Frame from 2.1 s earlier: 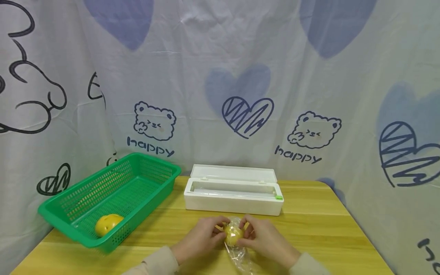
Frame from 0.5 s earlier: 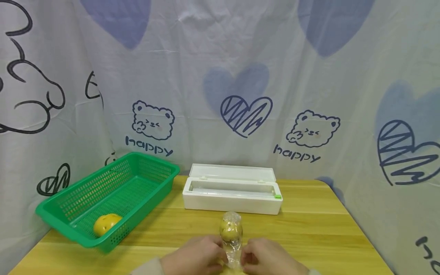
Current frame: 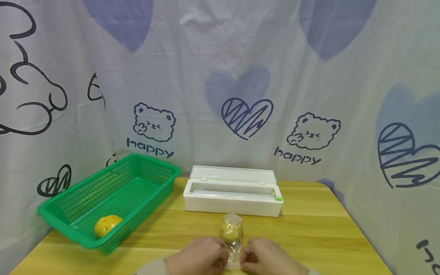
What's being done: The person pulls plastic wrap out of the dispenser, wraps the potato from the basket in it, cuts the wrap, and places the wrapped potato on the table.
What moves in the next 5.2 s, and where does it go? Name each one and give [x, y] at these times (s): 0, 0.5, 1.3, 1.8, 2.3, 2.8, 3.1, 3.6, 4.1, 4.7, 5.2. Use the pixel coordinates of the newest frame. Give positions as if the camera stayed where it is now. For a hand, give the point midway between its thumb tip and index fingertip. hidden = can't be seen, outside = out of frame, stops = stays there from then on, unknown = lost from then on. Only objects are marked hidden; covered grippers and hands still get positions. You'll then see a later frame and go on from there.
left hand: [221, 261] [225, 254] [223, 226] [221, 219] [225, 221] [227, 227] [226, 224] [228, 221] [228, 220] [227, 222] [228, 224]
right hand: [239, 261] [238, 249] [236, 228] [234, 219] [234, 220] [232, 225] [233, 224] [229, 223] [232, 225] [234, 226] [234, 229]

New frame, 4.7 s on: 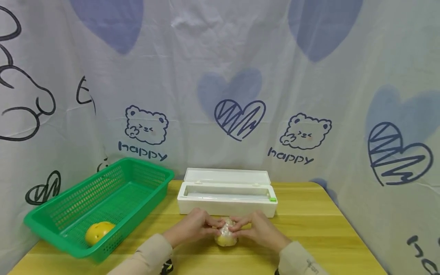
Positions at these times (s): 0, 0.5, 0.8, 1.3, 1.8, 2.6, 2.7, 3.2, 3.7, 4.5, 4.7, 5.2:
yellow potato in plastic wrap: [225, 234] [227, 234] [227, 235] [230, 235] [234, 240] [233, 240] [233, 239] [241, 234] [272, 224] [290, 207] stops
left hand: [222, 225] [223, 227] [222, 227] [225, 220] [228, 227] [229, 229] [229, 230] [235, 225] [239, 226] [223, 227] stops
right hand: [229, 229] [229, 231] [228, 230] [234, 219] [234, 221] [234, 231] [234, 231] [240, 227] [270, 217] [288, 201] [285, 201] [284, 200]

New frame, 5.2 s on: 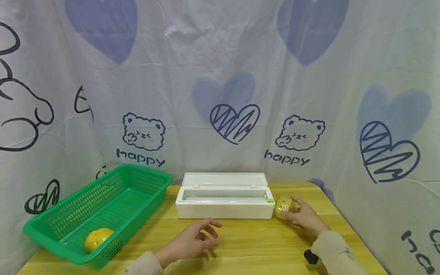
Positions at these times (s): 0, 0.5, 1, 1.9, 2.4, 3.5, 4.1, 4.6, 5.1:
yellow potato in plastic wrap: [285, 208] [285, 207] [283, 208] [282, 208] [281, 208] [276, 212] stops
left hand: [219, 228] [217, 225] [217, 226] [216, 225] [212, 219] [190, 188] stops
right hand: [281, 201] [278, 200] [281, 203] [280, 203] [281, 198] [259, 190] [253, 194] [257, 193] [258, 193]

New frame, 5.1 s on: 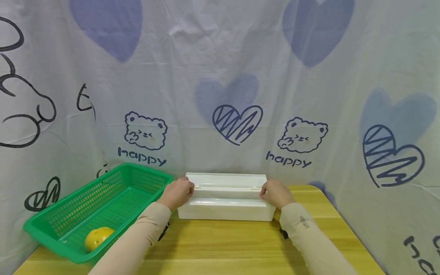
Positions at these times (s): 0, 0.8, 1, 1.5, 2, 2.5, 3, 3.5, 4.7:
right hand: [259, 195] [259, 196] [256, 195] [244, 195] [239, 194] [256, 192] [259, 193] [260, 194] [262, 194]

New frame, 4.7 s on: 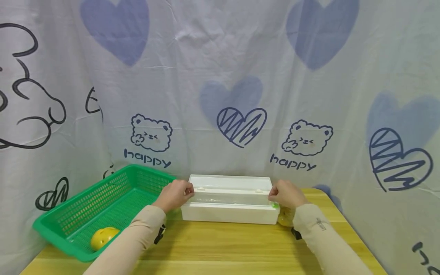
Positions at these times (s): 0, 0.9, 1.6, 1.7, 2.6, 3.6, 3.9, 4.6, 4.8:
clear plastic wrap sheet: [231, 198] [231, 198] [231, 195] [231, 195] [231, 193] [231, 190] [231, 189] [231, 185] [231, 183]
left hand: [193, 193] [193, 192] [194, 189] [194, 188] [191, 184] [190, 177] [190, 175] [190, 169] [190, 167]
right hand: [266, 197] [267, 196] [266, 191] [266, 191] [268, 186] [270, 180] [271, 178] [272, 171] [272, 169]

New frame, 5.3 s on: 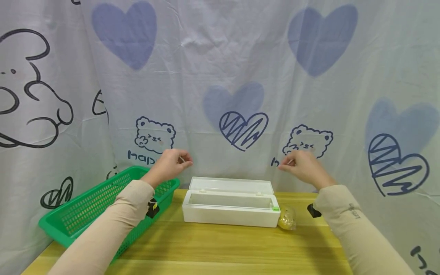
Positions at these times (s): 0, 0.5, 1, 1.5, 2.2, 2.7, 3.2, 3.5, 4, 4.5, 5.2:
clear plastic wrap sheet: [233, 183] [233, 181] [233, 178] [234, 176] [234, 173] [235, 170] [235, 166] [235, 164] [236, 159] [235, 174] [235, 226]
left hand: [192, 164] [192, 160] [192, 156] [192, 152] [192, 144] [192, 139] [192, 134] [193, 130] [191, 126] [178, 157] [166, 246]
right hand: [275, 168] [276, 165] [277, 162] [278, 157] [280, 150] [282, 145] [283, 138] [284, 135] [289, 132] [299, 158] [309, 254]

